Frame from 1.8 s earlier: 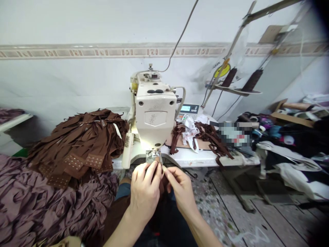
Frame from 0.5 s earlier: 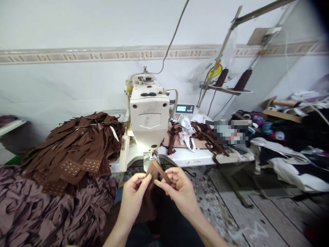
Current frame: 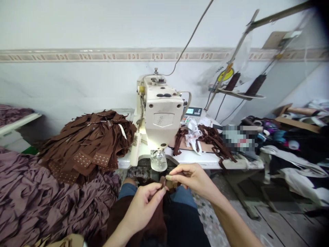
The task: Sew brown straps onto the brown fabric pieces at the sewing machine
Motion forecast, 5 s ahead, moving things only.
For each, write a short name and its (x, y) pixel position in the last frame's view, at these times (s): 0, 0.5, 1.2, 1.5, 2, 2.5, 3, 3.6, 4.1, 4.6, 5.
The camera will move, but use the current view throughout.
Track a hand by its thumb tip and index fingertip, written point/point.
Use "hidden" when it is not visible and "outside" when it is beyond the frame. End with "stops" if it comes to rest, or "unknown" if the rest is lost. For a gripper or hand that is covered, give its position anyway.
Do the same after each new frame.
brown fabric piece: (153, 221) (158, 199) (164, 200) (155, 192) (161, 183) (163, 232) (163, 233) (166, 208) (169, 208) (169, 193) (168, 193)
brown strap: (166, 183) (163, 161) (167, 152) (170, 165) (173, 166) hidden hidden hidden hidden hidden hidden
left hand: (165, 191)/(170, 191) (156, 176)/(159, 170) (165, 175)/(165, 161) (147, 186)/(151, 175) (141, 203)/(138, 210) (147, 214)/(143, 204) (160, 209)/(156, 191) (160, 183)/(165, 170) (164, 178)/(167, 162) (153, 185)/(159, 171) (153, 184)/(159, 171)
right hand: (169, 177)/(169, 178) (165, 150)/(165, 153) (162, 144)/(161, 143) (170, 159)/(168, 166) (180, 184)/(181, 192) unknown

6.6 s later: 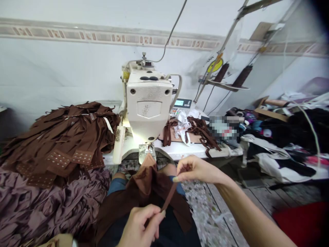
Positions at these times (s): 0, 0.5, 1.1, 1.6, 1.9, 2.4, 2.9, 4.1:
brown fabric piece: (145, 189) (154, 190) (160, 197) (153, 197) (156, 196) (155, 191) (141, 187) (158, 197)
brown strap: (170, 195) (155, 178) (153, 178) (155, 170) (155, 171) (156, 170) (150, 166) (153, 153)
left hand: (162, 211)/(160, 230) (146, 176)/(152, 163) (153, 173)/(152, 161) (145, 170)/(153, 159) (146, 170)/(152, 157) (144, 169)/(151, 156) (139, 162)/(139, 167) (148, 176)/(150, 162)
right hand: (174, 181)/(177, 181) (155, 213)/(160, 214) (150, 154)/(154, 160) (156, 165)/(157, 174) (157, 167)/(157, 176) (159, 165)/(159, 174) (149, 172)/(154, 179) (154, 144)/(153, 146)

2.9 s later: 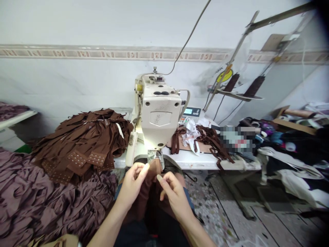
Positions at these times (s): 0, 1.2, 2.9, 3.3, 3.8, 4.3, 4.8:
brown fabric piece: (149, 192) (166, 204) (155, 187) (161, 214) (168, 230) (160, 210) (160, 196)
brown strap: (158, 172) (162, 159) (166, 163) hidden hidden hidden hidden
left hand: (149, 166)/(148, 171) (157, 181)/(159, 168) (125, 181)/(126, 179) (147, 190)/(150, 181) (171, 217)/(171, 216) (150, 192)/(152, 189) (152, 179)/(161, 170)
right hand: (158, 177)/(163, 186) (163, 151)/(162, 152) (162, 183)/(164, 185) (181, 192)/(188, 205) (161, 200)/(165, 205) (164, 176)/(171, 190) (158, 158)/(162, 165)

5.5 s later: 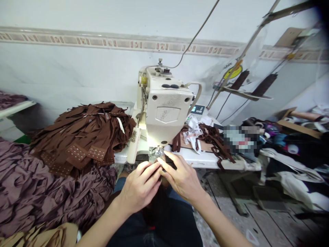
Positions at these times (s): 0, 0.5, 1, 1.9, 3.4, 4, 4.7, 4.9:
brown fabric piece: (161, 198) (160, 197) (163, 193) (162, 193) (131, 204) (130, 202) (141, 214) (154, 208)
left hand: (157, 180)/(162, 169) (161, 179)/(164, 169) (166, 182)/(165, 167) (165, 176)/(165, 159) (125, 187)/(128, 187) (147, 188)/(145, 186) (141, 192)/(137, 197) (140, 190)/(135, 197)
right hand: (163, 171)/(159, 159) (164, 172)/(159, 159) (167, 170)/(160, 158) (167, 167)/(164, 171) (158, 212)/(160, 215) (152, 211)/(154, 215) (162, 221)/(166, 219) (173, 212)/(178, 212)

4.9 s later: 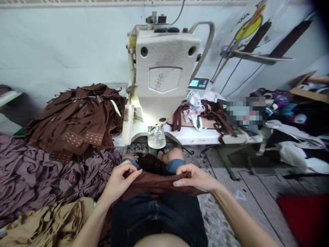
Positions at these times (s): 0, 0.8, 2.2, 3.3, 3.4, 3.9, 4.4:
brown fabric piece: (155, 184) (159, 183) (162, 178) (161, 164) (164, 160) (170, 169) (169, 167)
left hand: (140, 170)/(137, 176) (168, 189)/(163, 168) (156, 165)/(161, 166) (159, 157)/(165, 150) (160, 157)/(165, 148) (163, 155)/(166, 144) (164, 149)/(165, 138)
right hand: (174, 185)/(179, 185) (167, 169)/(166, 169) (163, 151)/(162, 155) (164, 149)/(159, 138) (168, 148)/(162, 138) (171, 154)/(172, 164) (171, 146)/(173, 156)

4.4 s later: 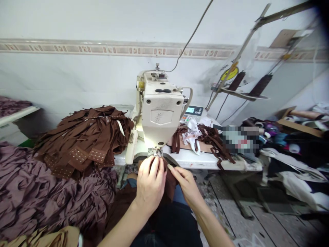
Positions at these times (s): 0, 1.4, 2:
brown fabric piece: (168, 189) (163, 217) (172, 235)
left hand: (163, 170)/(165, 159) (158, 217)/(159, 221) (172, 224)/(167, 232)
right hand: (169, 168)/(172, 179) (163, 200)/(164, 202) (168, 211)/(168, 214)

